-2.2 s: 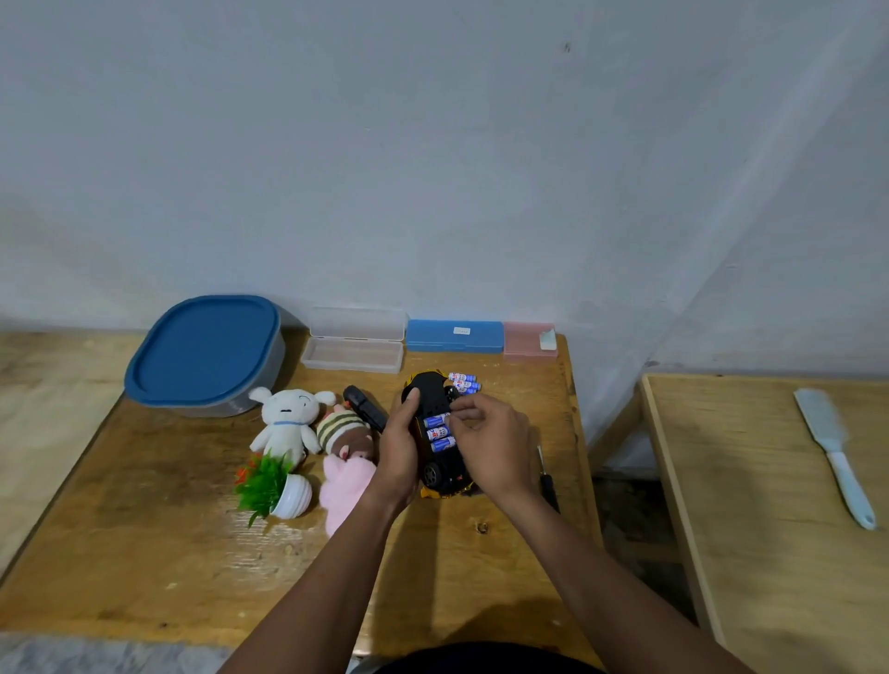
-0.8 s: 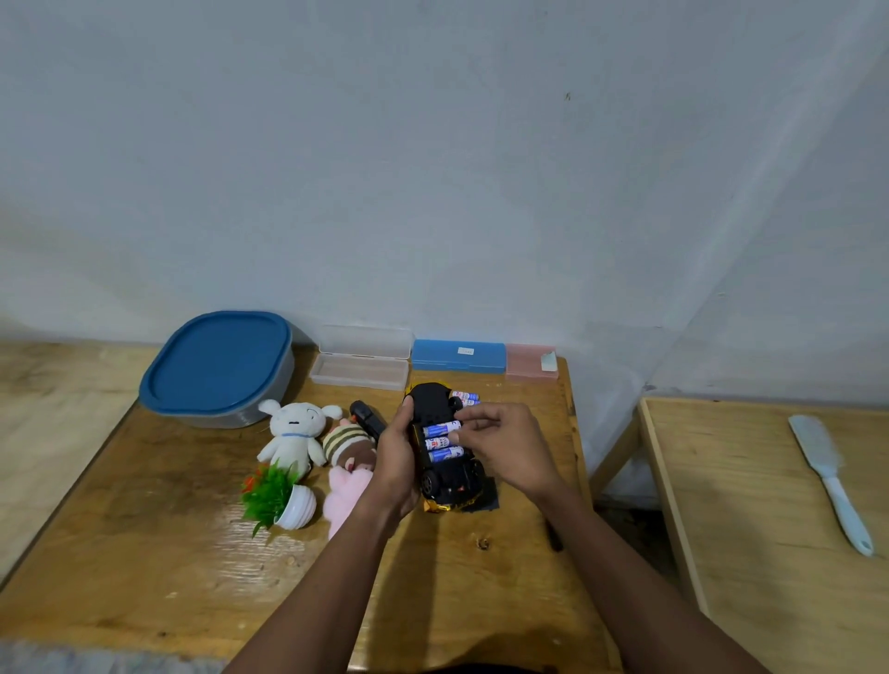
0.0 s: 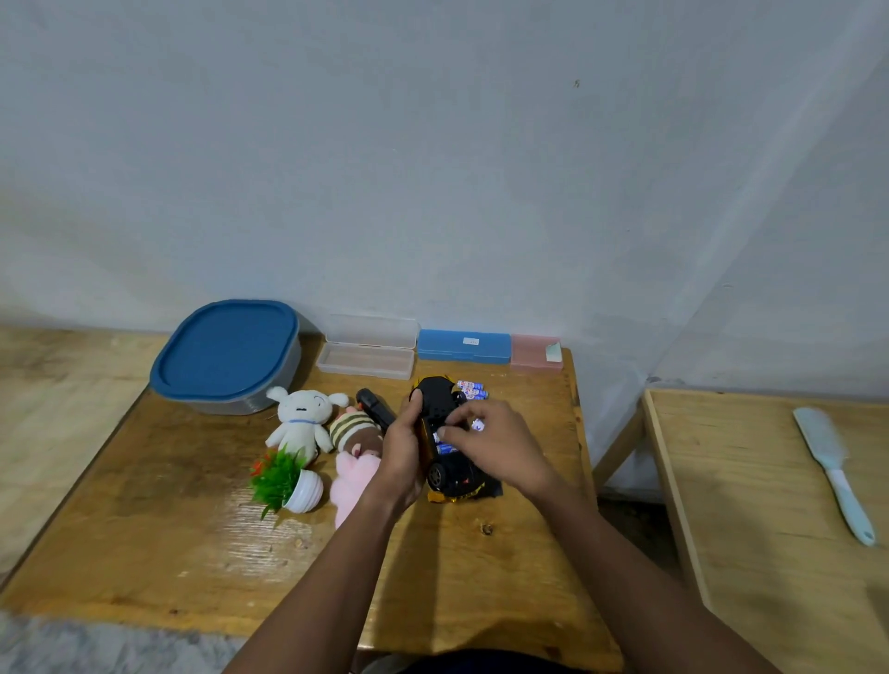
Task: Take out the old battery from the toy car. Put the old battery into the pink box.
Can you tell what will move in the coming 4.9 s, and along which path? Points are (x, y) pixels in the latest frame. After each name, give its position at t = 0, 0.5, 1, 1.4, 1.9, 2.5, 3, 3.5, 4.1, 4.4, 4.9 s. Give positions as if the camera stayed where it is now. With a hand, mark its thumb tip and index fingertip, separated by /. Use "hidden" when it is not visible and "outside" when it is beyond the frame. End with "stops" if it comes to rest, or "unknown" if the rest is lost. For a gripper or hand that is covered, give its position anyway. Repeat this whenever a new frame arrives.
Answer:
black and yellow toy car: (446, 438) (441, 446) (439, 453) (436, 444) (432, 441) (430, 441) (448, 450) (439, 470) (447, 469) (439, 461) (439, 461)
old blue and white battery: (474, 425) (458, 439) (465, 453) (480, 456) (468, 438) (475, 437) (505, 409) (504, 421) (526, 370) (552, 332) (570, 308)
old blue and white battery: (442, 436) (438, 439) (433, 441) (481, 455) (477, 433) (485, 433) (506, 413) (504, 428) (526, 381) (551, 342) hidden
old blue and white battery: (447, 447) (442, 455) (437, 462) (440, 454) (440, 451) (439, 445) (459, 427) (506, 440) (527, 398) (548, 360) hidden
left hand: (420, 393)/(443, 396) (422, 403)/(440, 400) (411, 406)/(451, 417) (430, 409)/(443, 416) (436, 414)/(432, 400) (423, 409)/(437, 411) (446, 410)/(455, 417) (443, 429)/(444, 429) (447, 425)/(423, 399) (509, 374)/(498, 352) (525, 361)/(513, 357)
right hand: (442, 426)/(444, 424) (433, 442)/(431, 439) (436, 444)/(433, 435) (471, 427)/(471, 431) (450, 439)/(449, 431) (448, 452)/(446, 437) (468, 414)/(468, 416) (488, 409)/(485, 423) (494, 394)/(502, 409) (532, 368)/(536, 350) (542, 365)/(542, 358)

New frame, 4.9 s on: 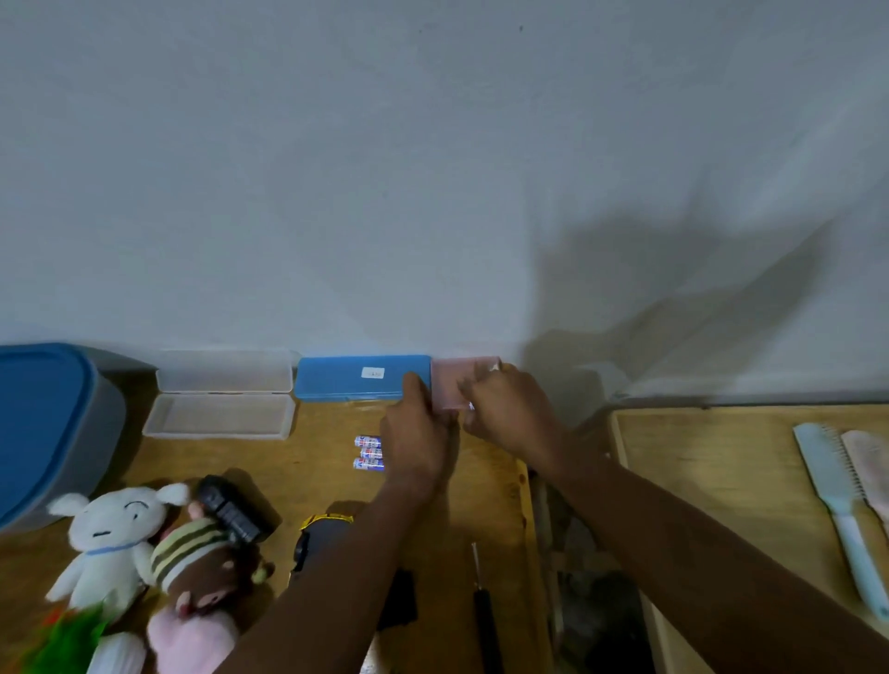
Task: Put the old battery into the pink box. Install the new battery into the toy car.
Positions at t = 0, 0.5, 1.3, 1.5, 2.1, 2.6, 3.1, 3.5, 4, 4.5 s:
old blue and white battery: (493, 368) (481, 376) (460, 388) (458, 373) (458, 373) (458, 373) hidden hidden hidden hidden
old blue and white battery: hidden hidden (465, 396) (471, 414) hidden hidden hidden hidden hidden hidden
left hand: (446, 404)/(427, 403) (442, 415)/(447, 415) (450, 418)/(448, 413) (449, 417)/(445, 411) (439, 407)/(439, 388) (430, 410)/(425, 387) (322, 412)/(308, 402) (330, 418)/(300, 407) (319, 417)/(292, 408) (310, 420)/(300, 402)
right hand: (471, 406)/(473, 390) (479, 358)/(474, 345) (454, 396)/(466, 388) (476, 382)/(489, 353) (479, 407)/(487, 387) (469, 411)/(473, 389) (364, 407)/(354, 371) (367, 408)/(363, 390) (355, 402)/(356, 383) (389, 364)/(376, 364)

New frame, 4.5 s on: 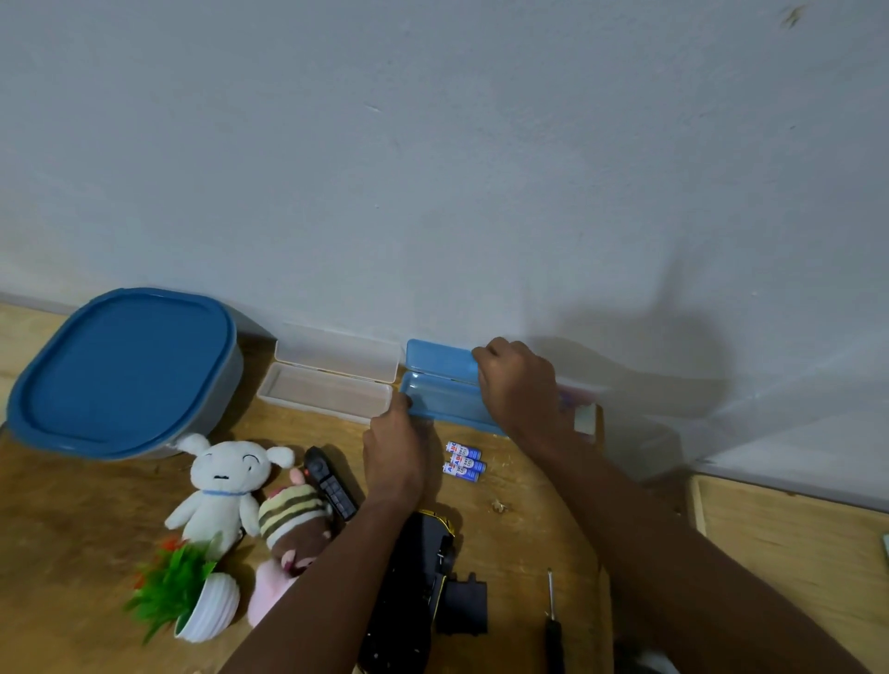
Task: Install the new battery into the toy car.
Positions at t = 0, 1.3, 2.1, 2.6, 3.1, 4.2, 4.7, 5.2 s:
black and yellow toy car: (408, 595) (408, 595) (408, 595) (408, 595) (409, 595) (396, 593) (384, 579) (387, 541)
new blue and white battery: (461, 472) (461, 472) (461, 472) (461, 472) (454, 473) (398, 639) (385, 616) (392, 547)
left hand: (417, 416)/(408, 397) (423, 460)/(416, 448) (427, 427)/(425, 428) (434, 425)/(437, 425) (417, 550)/(408, 514) (350, 549)/(389, 532) (354, 534)/(366, 509) (355, 497)/(355, 477)
right hand: (500, 381)/(490, 377) (457, 468)/(453, 445) (477, 415)/(466, 398) (480, 402)/(468, 398) (448, 471)/(449, 469) (416, 631)/(420, 618) (408, 620)/(409, 594) (465, 486)/(462, 467)

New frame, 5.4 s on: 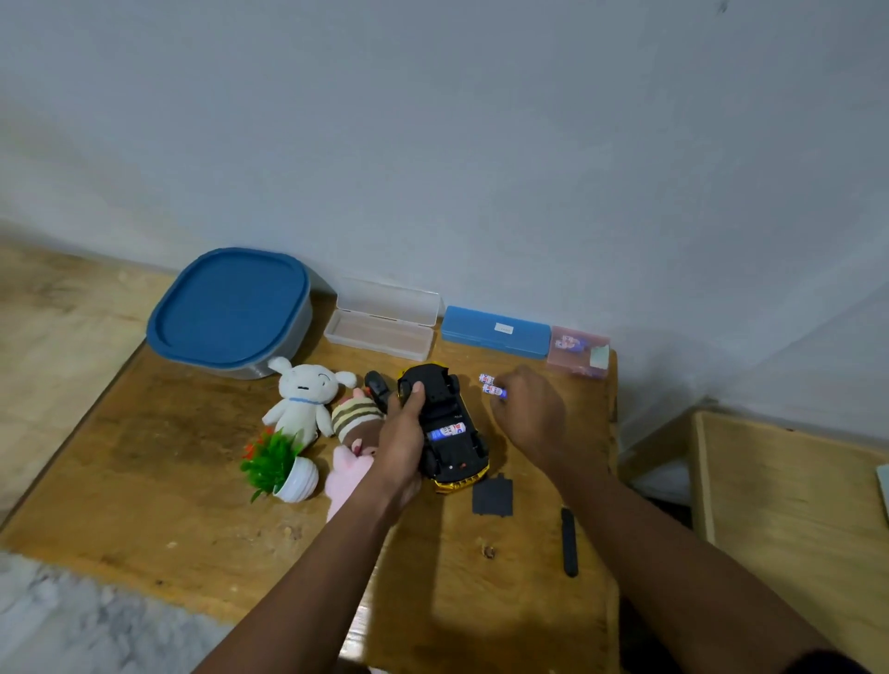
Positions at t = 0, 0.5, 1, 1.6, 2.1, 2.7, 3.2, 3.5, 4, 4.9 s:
black and yellow toy car: (443, 427) (438, 431) (441, 445) (445, 439) (444, 439) (439, 428) (428, 431) (427, 441) (408, 438) (416, 446)
new blue and white battery: (446, 432) (441, 437) (442, 452) (451, 450) (458, 442) (446, 436) (434, 440) (435, 449) (415, 449) (419, 457)
new blue and white battery: (495, 392) (486, 399) (500, 401) (456, 438) (450, 434) (441, 429) (432, 428) (432, 432) (417, 428) (419, 436)
new blue and white battery: (489, 379) (489, 379) (489, 379) (489, 379) (489, 379) (491, 382) (487, 365) (443, 413) (409, 420) (420, 430)
left hand: (419, 387)/(420, 382) (418, 392)/(420, 386) (421, 411)/(427, 400) (431, 408)/(431, 393) (426, 409)/(418, 390) (421, 400)/(421, 388) (408, 403)/(418, 392) (405, 411)/(425, 405) (386, 411)/(403, 395) (409, 422)/(410, 401)
right hand: (494, 395)/(496, 385) (484, 399)/(490, 390) (505, 396)/(510, 389) (445, 445)/(436, 423) (437, 439)/(469, 402) (474, 383)/(480, 367) (487, 364)/(492, 347) (448, 414)/(457, 404) (411, 419)/(419, 409) (427, 437)/(426, 423)

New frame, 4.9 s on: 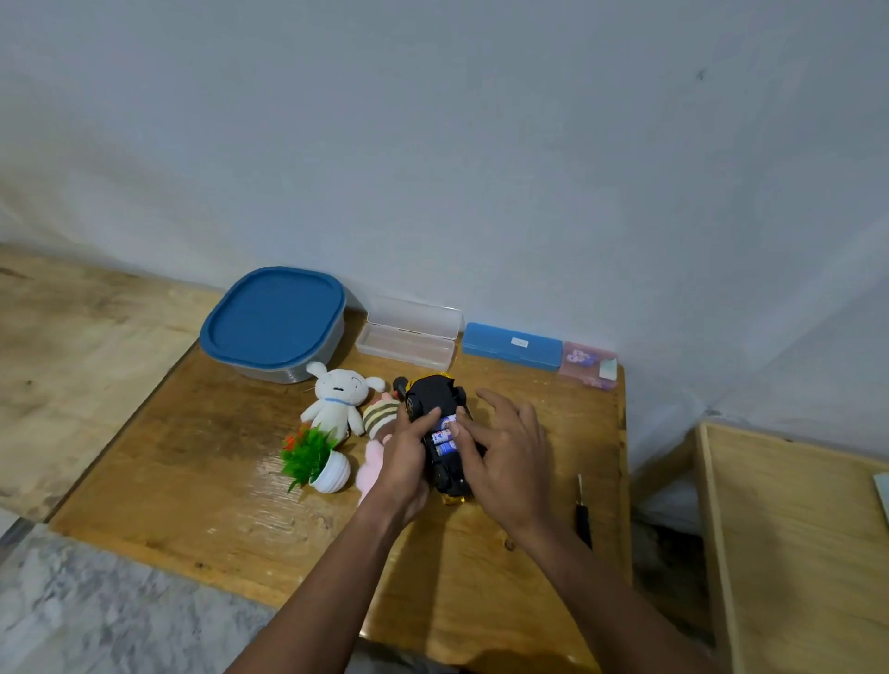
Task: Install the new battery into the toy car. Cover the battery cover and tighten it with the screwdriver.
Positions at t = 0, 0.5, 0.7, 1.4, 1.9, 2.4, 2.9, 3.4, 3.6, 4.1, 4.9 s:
black and yellow toy car: (443, 436) (470, 499) (467, 510) (466, 508) (507, 498) (516, 503) (527, 507) stops
new blue and white battery: (446, 447) (472, 505) (467, 517) (467, 516) hidden hidden hidden hidden hidden hidden hidden
new blue and white battery: (442, 436) (473, 494) (468, 504) (467, 504) hidden hidden hidden hidden hidden hidden hidden
new blue and white battery: (447, 422) (476, 483) (473, 493) (467, 493) hidden hidden hidden hidden hidden hidden hidden
black square battery cover: hidden (513, 492) (512, 490) (516, 451) (510, 492) (519, 499) (532, 506) stops
black-handled screwdriver: (582, 517) (582, 517) (582, 517) (582, 517) (582, 517) (582, 517) (582, 517) (593, 527) (593, 522) (601, 511) (608, 499)
left hand: (439, 414)/(438, 398) (473, 484)/(472, 459) (473, 494)/(476, 475) (464, 471)/(485, 484) (498, 448)/(528, 456) (514, 454)/(536, 463) (524, 478)/(532, 464) (523, 495)/(529, 477) (523, 492)/(526, 474) stops
right hand: (457, 422)/(455, 413) (520, 510)/(520, 476) (518, 511)/(519, 485) (522, 450)/(521, 445) (518, 477)/(509, 471) (525, 484)/(515, 475) (541, 483)/(565, 449) (584, 517)/(589, 505) (576, 516)/(585, 500) (580, 506)/(580, 504) (573, 500)/(575, 504)

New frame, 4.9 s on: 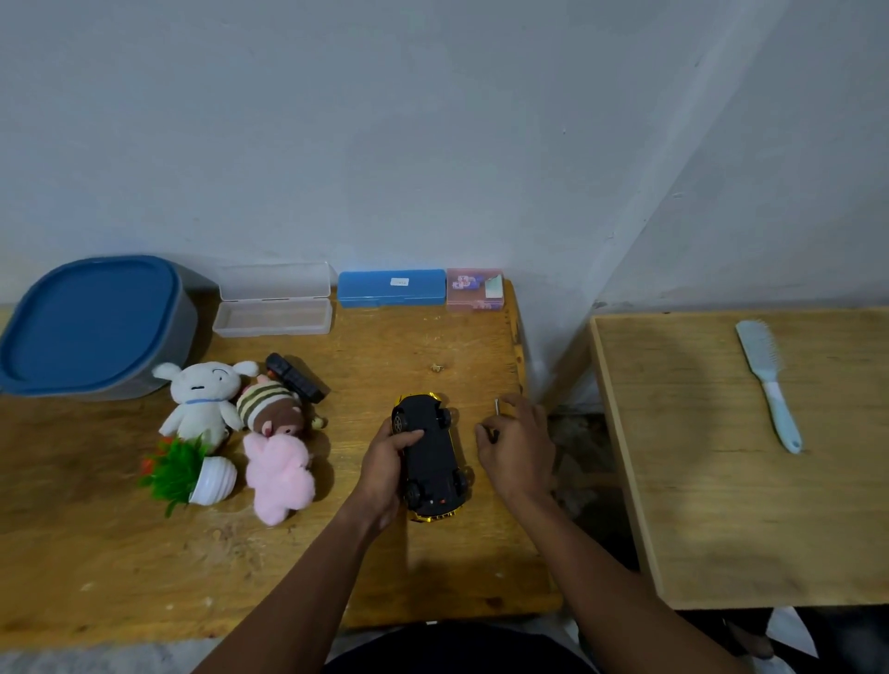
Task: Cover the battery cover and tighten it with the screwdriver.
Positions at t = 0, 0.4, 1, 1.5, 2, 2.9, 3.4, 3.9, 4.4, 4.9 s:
black and yellow toy car: (428, 457) (423, 456) (422, 457) (423, 456) (424, 459) (419, 464) (426, 464) (426, 455) (409, 446) (405, 440)
black square battery cover: (429, 454) (424, 453) (424, 454) (423, 453) (423, 458) (418, 463) (424, 463) (426, 453) (410, 442) (406, 438)
black-handled screwdriver: (496, 428) (496, 428) (496, 428) hidden hidden hidden hidden (499, 432) (459, 421) (444, 426)
tiny silver screw: hidden hidden hidden (448, 407) (427, 424) (423, 429) (427, 430) (430, 427) (415, 416) (409, 412)
left hand: (422, 435)/(425, 413) (416, 435)/(420, 412) (416, 435)/(418, 413) (415, 433)/(420, 410) (414, 437)/(425, 413) (410, 440)/(420, 413) (415, 442)/(422, 411) (419, 429)/(426, 412) (403, 419)/(408, 400) (397, 414)/(402, 393)
right hand: (476, 428)/(480, 431) (478, 428)/(484, 424) (481, 427)/(482, 431) (452, 407)/(447, 405) (434, 429)/(428, 425) (429, 433)/(424, 423) (428, 429)/(428, 424) (487, 421)/(499, 401) (449, 423)/(437, 415) (433, 428)/(423, 418)

